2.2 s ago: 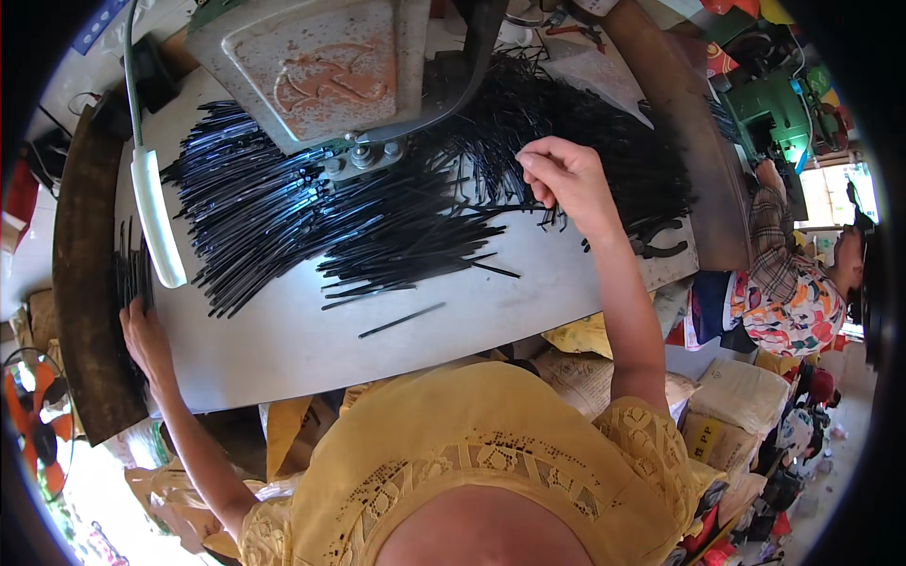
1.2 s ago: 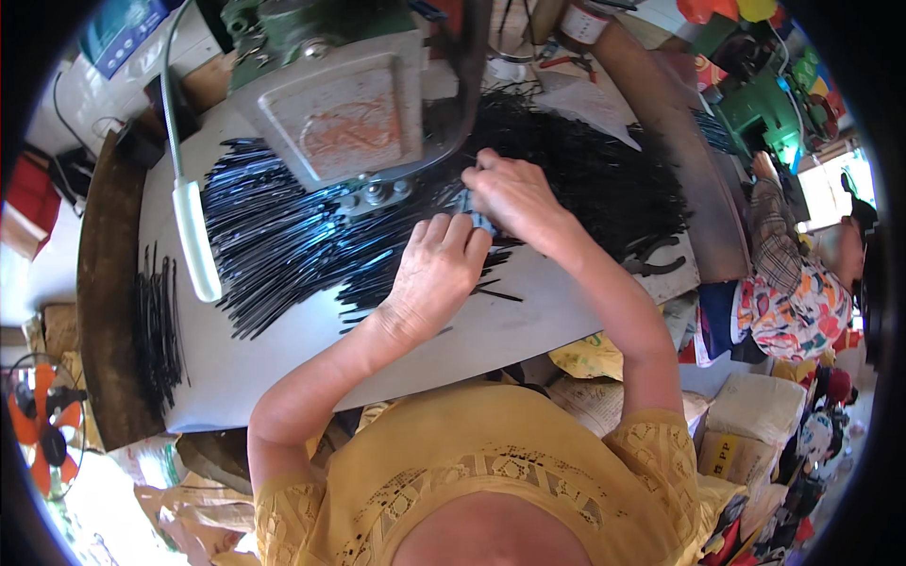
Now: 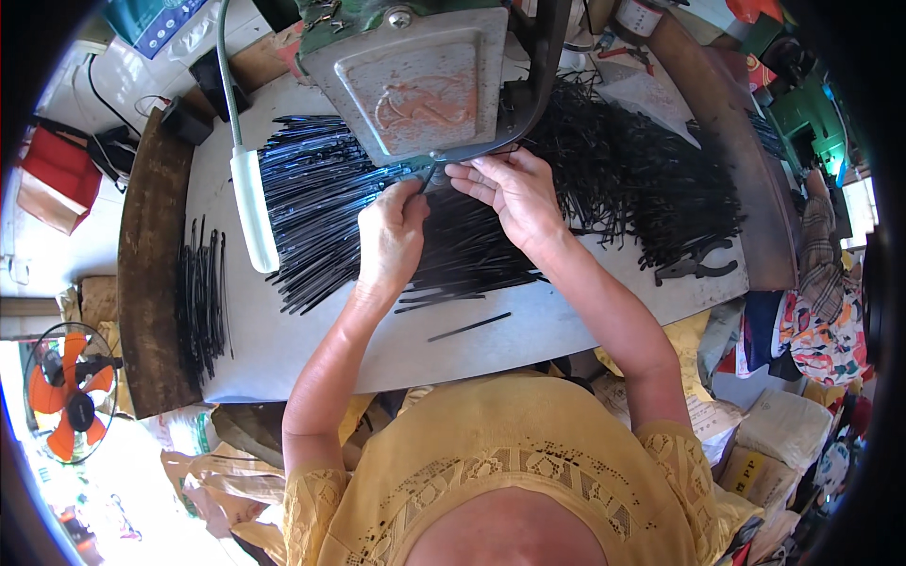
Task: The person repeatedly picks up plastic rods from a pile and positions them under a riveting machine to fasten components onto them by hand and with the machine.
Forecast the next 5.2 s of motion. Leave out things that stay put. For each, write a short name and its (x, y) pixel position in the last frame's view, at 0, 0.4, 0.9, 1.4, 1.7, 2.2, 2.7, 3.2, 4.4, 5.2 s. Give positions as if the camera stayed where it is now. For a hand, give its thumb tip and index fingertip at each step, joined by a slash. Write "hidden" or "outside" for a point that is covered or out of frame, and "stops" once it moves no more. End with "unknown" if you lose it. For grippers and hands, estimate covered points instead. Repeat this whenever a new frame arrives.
short black rod: (426, 181) (426, 180) (427, 178) (465, 201) (501, 235) (510, 224) (516, 218) (504, 213) hidden (480, 204)
long black rod: hidden hidden hidden hidden hidden hidden (356, 284) (352, 214) (400, 204) (397, 205)
left hand: (419, 197)/(420, 184) (420, 199)/(420, 185) (418, 199)/(419, 183) (452, 193)/(454, 201) (481, 233)/(485, 236) (378, 270)/(377, 261) (348, 268)/(348, 259) (347, 230)/(346, 214) (400, 215)/(405, 191) (397, 214)/(403, 191)
right hand: (480, 154)/(473, 152) (479, 151)/(477, 152) (478, 153)/(472, 150) (491, 179)/(489, 178) (514, 198)/(511, 197) (501, 205)/(502, 216) (510, 198)/(511, 209) (484, 184)/(492, 204) unknown

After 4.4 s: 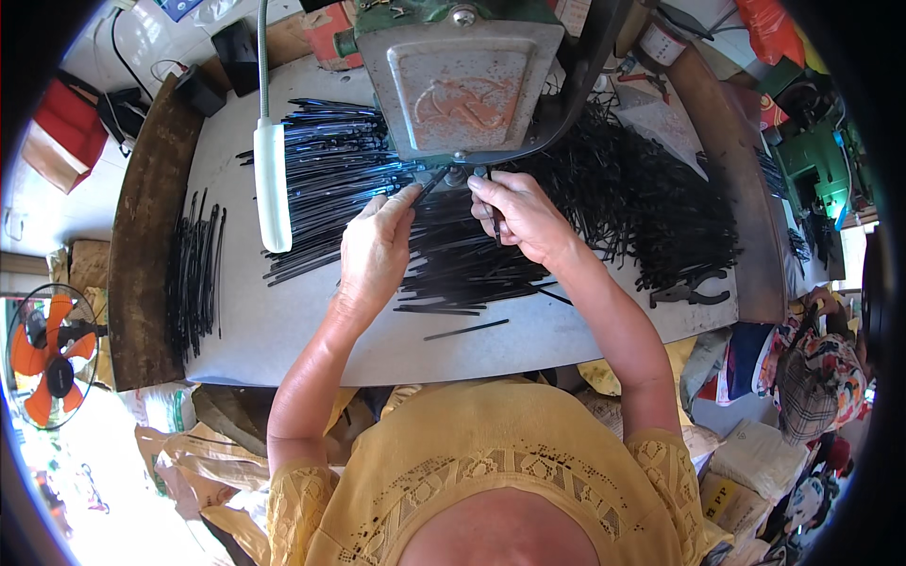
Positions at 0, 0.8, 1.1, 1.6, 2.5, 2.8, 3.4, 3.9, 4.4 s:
short black rod: hidden (490, 209) (492, 209) (483, 203) hidden hidden hidden (472, 247) (432, 261)
long black rod: (411, 200) (408, 201) (406, 201) (395, 228) (427, 184) (429, 168) (436, 167) (459, 210) (416, 249)
thin black wire rod: hidden hidden hidden hidden hidden hidden hidden (646, 202) (538, 226)
left hand: (409, 211)/(417, 188) (407, 209)/(416, 187) (404, 208)/(416, 185) (395, 231)/(395, 239) (434, 186)/(445, 200) (417, 160)/(429, 175) (412, 167)/(426, 174) (425, 186)/(434, 187) (443, 212)/(441, 211)

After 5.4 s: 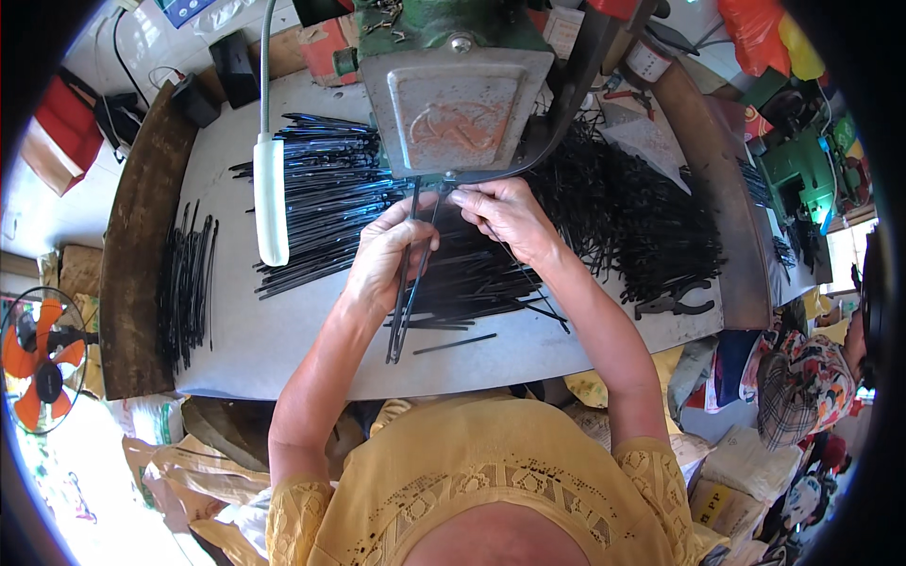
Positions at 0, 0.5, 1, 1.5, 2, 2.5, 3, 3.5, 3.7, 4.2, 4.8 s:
long black rod: (405, 263) (405, 265) (399, 266) (419, 259) (419, 260) (409, 262) (407, 260) (275, 288) (259, 294) (222, 308) (222, 308)
thin black wire rod: (521, 266) (518, 268) (507, 276) (471, 281) (467, 282) (456, 283) (430, 278) (270, 323) hidden hidden hidden
short black rod: hidden hidden hidden hidden hidden hidden hidden hidden hidden (417, 252) (422, 198)
left hand: (429, 228)/(432, 199) (428, 227)/(431, 200) (427, 231)/(423, 233) (439, 218)/(434, 224) (440, 217)/(433, 222) (437, 212)/(421, 210) (432, 213)/(415, 210) (283, 279)/(276, 265) (277, 277)/(272, 259) (400, 268)/(400, 256) (409, 218)/(410, 204)
right hand: (457, 195)/(455, 209) (457, 196)/(456, 210) (465, 206)/(462, 217) (451, 199)/(451, 214) (450, 198)/(449, 212) (446, 195)/(450, 214) (531, 200)/(529, 199) (534, 214)/(540, 211) (529, 215)/(535, 215) (542, 186)/(539, 188) (492, 178)/(487, 180)

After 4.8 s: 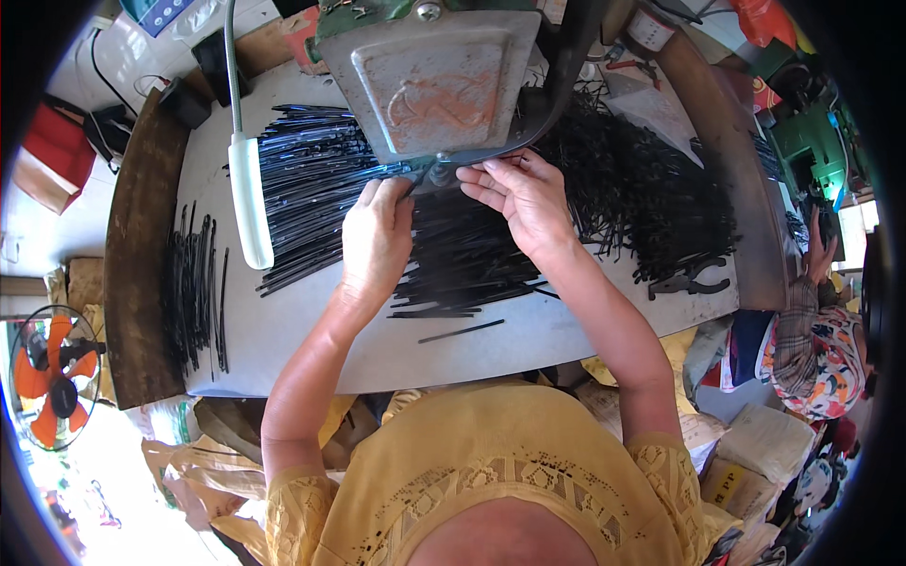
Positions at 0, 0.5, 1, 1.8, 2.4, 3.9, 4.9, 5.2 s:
short black rod: (419, 181) (423, 181) (427, 179) (425, 181) (443, 188) (484, 211) (451, 195) (461, 207)
long black rod: hidden hidden hidden hidden hidden (395, 208) (404, 259) (422, 266)
left hand: (407, 203)/(407, 189) (418, 198)/(419, 186) (418, 198)/(420, 185) (418, 195)/(422, 185) (441, 196)/(435, 198) (405, 202)/(410, 179) (412, 240)/(412, 254) (430, 243)/(430, 266)

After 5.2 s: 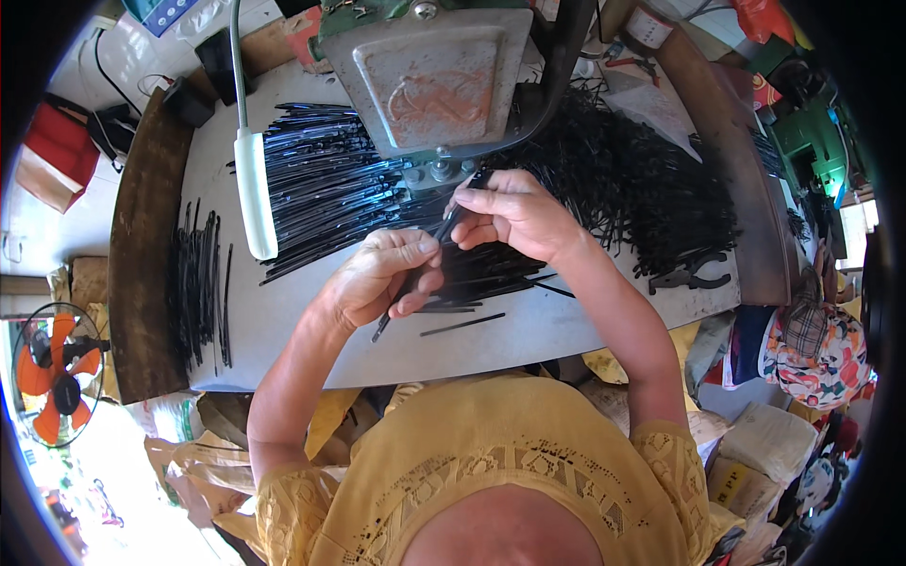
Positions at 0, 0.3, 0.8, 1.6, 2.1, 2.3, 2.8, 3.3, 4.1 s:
short black rod: (462, 202) (477, 197) hidden hidden hidden hidden (431, 270) (419, 255) hidden
long black rod: (423, 260) (439, 239) (427, 173) (420, 164) (436, 162) (430, 168) (420, 256) (402, 252) hidden
thin black wire rod: hidden hidden hidden hidden hidden hidden (624, 207) (527, 244) (526, 246)
left hand: (432, 237)/(431, 261) (442, 242)/(437, 254) (438, 198)/(446, 207) (401, 162)/(419, 174) (407, 164)/(424, 175) (392, 169)/(411, 178) (421, 198)/(422, 194) (426, 205)/(425, 192) unknown
right hand: (464, 189)/(455, 202) (482, 191)/(467, 201) (504, 145)/(488, 144) (499, 147)/(484, 148) (513, 148)/(498, 155) (577, 180)/(570, 177) (617, 189)/(617, 183) (458, 172)/(458, 184) (452, 170)/(449, 181)

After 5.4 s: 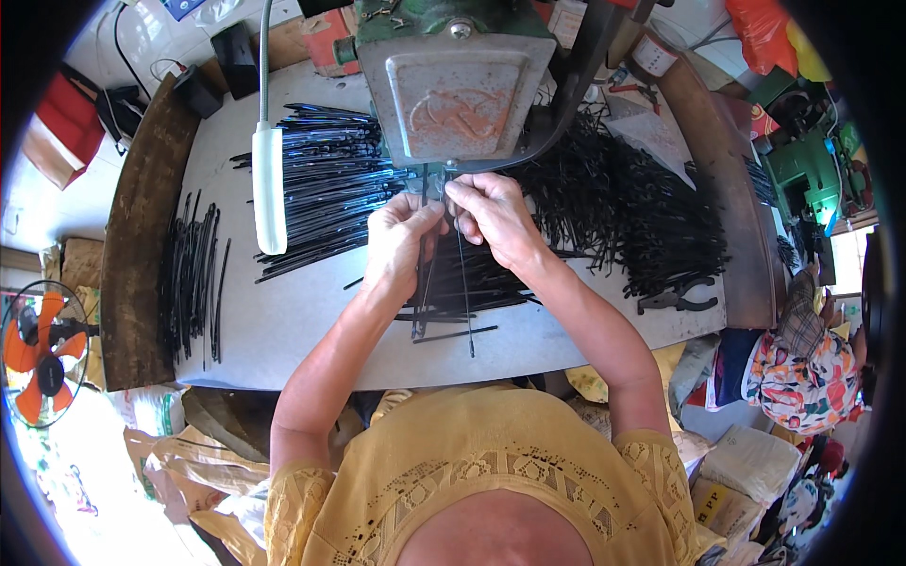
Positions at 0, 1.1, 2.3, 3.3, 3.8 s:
long black rod: (420, 255) (304, 274) (226, 326) stops
thin black wire rod: (464, 275) (319, 289) hidden hidden hidden
short black rod: hidden hidden (408, 222) (407, 204) (424, 192)
small black link strip: hidden (545, 194) (548, 161) (511, 176) (456, 189)
left hand: (439, 204)/(434, 212) (326, 251)/(315, 245) (414, 256)/(419, 245) (412, 221)/(413, 211) (412, 208)/(415, 197)
right hand: (451, 186)/(451, 202) (550, 207)/(549, 203) (546, 161)/(557, 159) (517, 180)/(508, 186) (463, 199)/(458, 204)

